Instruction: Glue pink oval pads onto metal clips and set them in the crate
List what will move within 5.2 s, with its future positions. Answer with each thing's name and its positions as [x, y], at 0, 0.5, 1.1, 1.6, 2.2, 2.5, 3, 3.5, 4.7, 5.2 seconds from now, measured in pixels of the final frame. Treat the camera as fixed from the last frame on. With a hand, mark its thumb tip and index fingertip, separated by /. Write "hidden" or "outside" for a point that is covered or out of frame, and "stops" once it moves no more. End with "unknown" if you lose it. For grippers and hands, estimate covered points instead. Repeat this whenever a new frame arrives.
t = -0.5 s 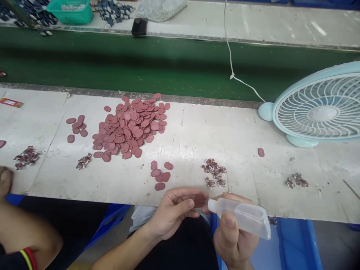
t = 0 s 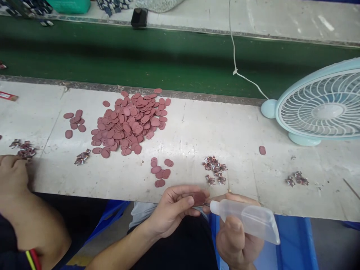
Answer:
clear plastic glue bottle: [246, 218] [258, 219] [247, 178] [249, 176] stops
pink oval pad: [198, 198] [198, 199] [197, 201] [188, 192] [196, 201] [200, 205] [200, 203] [201, 202] [276, 232] [267, 229]
metal clip with red inlay: [222, 180] [222, 180] [222, 180] [222, 180] [219, 205] [204, 205] [202, 202] [202, 200] [275, 232] [266, 229]
pink oval pad: [169, 163] [169, 163] [169, 163] [169, 163] [169, 163] [169, 163] [169, 163] [169, 163] hidden [182, 181]
left hand: [196, 199]/[200, 189] [196, 199]/[201, 190] [193, 204]/[199, 192] [185, 194]/[189, 185] [196, 207]/[197, 194] [197, 212]/[196, 200] [197, 207]/[196, 207] [197, 206]/[196, 206] [181, 168]/[177, 163] [180, 177]/[181, 172]
right hand: [228, 213]/[230, 196] [257, 218]/[241, 201] [260, 176]/[248, 170] [221, 184]/[223, 180] [219, 203]/[216, 200] [205, 206]/[201, 204] [203, 203]/[200, 203] [203, 204]/[201, 202] [276, 230]/[278, 229] [266, 225]/[269, 224]

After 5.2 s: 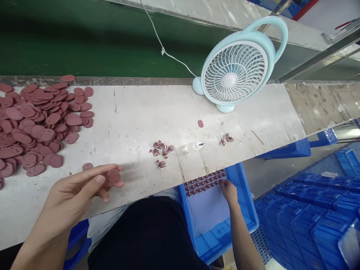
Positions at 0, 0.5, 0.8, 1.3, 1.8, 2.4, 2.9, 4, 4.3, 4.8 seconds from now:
clear plastic glue bottle: [190, 148] [190, 148] [194, 145] [181, 182] [178, 184] [180, 187] [187, 177] [199, 147] stops
pink oval pad: [113, 176] [122, 186] [138, 188] [134, 192] [129, 192] [128, 192] [127, 191] [122, 192] [133, 194] [134, 193]
metal clip with red inlay: [161, 164] [161, 164] [161, 164] [161, 164] [161, 164] [161, 164] [161, 164] [163, 170] [145, 192] [144, 189]
left hand: [110, 174]/[114, 168] [121, 188]/[124, 178] [136, 191]/[140, 178] [133, 194]/[138, 182] [130, 194]/[135, 182] [128, 192]/[135, 181] [128, 191]/[134, 180] [122, 191]/[129, 180] [133, 199]/[136, 186] [135, 200]/[131, 200]
right hand: [221, 180]/[223, 179] [229, 168]/[220, 173] [201, 140]/[183, 143] [165, 185]/[162, 174] [154, 189]/[157, 175] [159, 190]/[157, 176] [169, 180]/[165, 173] [158, 172]/[161, 171] [139, 192]/[140, 189] [140, 191]/[142, 191]

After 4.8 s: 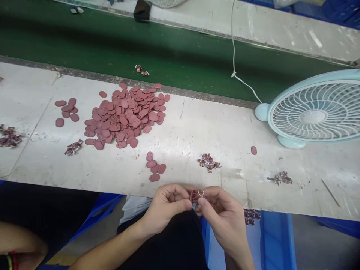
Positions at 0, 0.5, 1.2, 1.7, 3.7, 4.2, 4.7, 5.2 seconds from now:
pink oval pad: [195, 197] [194, 196] [194, 193] [194, 192] [280, 233] hidden hidden hidden
metal clip with red inlay: [197, 197] [196, 195] [195, 192] [196, 189] [281, 234] hidden hidden hidden
pink oval pad: [150, 156] [150, 156] [150, 156] [150, 156] hidden [138, 165] [126, 160] [136, 182]
small bunch of metal clips: [142, 70] [142, 70] [142, 70] [142, 70] [142, 70] [142, 70] [206, 79] [203, 129]
left hand: [193, 204]/[189, 202] [192, 200]/[191, 202] [190, 196]/[190, 200] [188, 194]/[190, 192] unknown
right hand: [198, 198]/[198, 198] [197, 197]/[197, 195] [197, 198]/[196, 193] [200, 191]/[198, 188] [282, 227]/[282, 229] [193, 110]/[188, 107] [199, 83]/[203, 78] [199, 130]/[202, 125]

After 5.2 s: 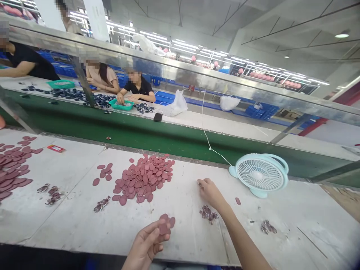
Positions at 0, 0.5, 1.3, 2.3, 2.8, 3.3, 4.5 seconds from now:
clear plastic glue bottle: [244, 223] [244, 223] [230, 245] [231, 237] [234, 236] [249, 225] [245, 222]
pink oval pad: [164, 227] [180, 265] [202, 225] [196, 217] [197, 219] [189, 216] [198, 218]
left hand: [161, 227]/[164, 221] [178, 262]/[176, 248] [199, 229]/[201, 226] [195, 222]/[199, 221] [196, 225]/[199, 222] [186, 220]/[188, 217] [195, 228]/[194, 220]
right hand: [198, 185]/[198, 182] [260, 238]/[242, 225] [224, 232]/[222, 224] [218, 220]/[217, 215] [224, 222]/[221, 216] [258, 221]/[246, 215] [200, 226]/[198, 224]

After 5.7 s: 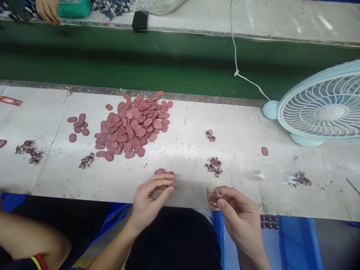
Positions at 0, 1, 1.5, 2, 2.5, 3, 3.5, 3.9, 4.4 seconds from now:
clear plastic glue bottle: [269, 178] [269, 178] [269, 178] [269, 178] [269, 178] [269, 178] [269, 178] [265, 194] [244, 212]
pink oval pad: [214, 200] [233, 242] [224, 233] [237, 239] hidden hidden hidden hidden hidden
metal clip with red inlay: [216, 198] [233, 242] [224, 233] [237, 239] hidden hidden hidden hidden hidden
pink oval pad: hidden hidden hidden [154, 176] [138, 187] [133, 184] [175, 211] [197, 212] [190, 207]
small bunch of pink oval pads: [163, 173] [163, 173] [163, 173] [163, 173] [162, 184] [170, 177] stops
right hand: [217, 198]/[217, 193] [232, 239]/[231, 239] [220, 232]/[219, 229] [262, 252]/[255, 245] [162, 198]/[158, 179] [170, 205]/[167, 180] [297, 196]/[273, 173] [285, 199]/[259, 190] [239, 217]/[228, 204]

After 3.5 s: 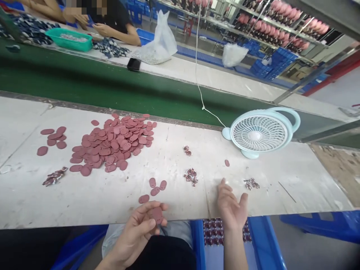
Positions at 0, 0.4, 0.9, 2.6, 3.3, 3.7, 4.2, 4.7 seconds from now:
clear plastic glue bottle: [233, 186] [228, 194] [212, 208] hidden [218, 189] [220, 187] [213, 184] [213, 184]
pink oval pad: [156, 215] [177, 214] [170, 210] [168, 211] [164, 208] [161, 211] [161, 207] [159, 210]
left hand: [157, 218]/[158, 204] [178, 221]/[178, 205] [170, 211]/[174, 200] [165, 208]/[171, 202] [162, 211]/[165, 202] [157, 213]/[163, 203] [156, 209]/[161, 200] [156, 212]/[161, 204]
right hand: [246, 191]/[231, 177] [236, 192]/[222, 188] [207, 205]/[200, 200] unknown

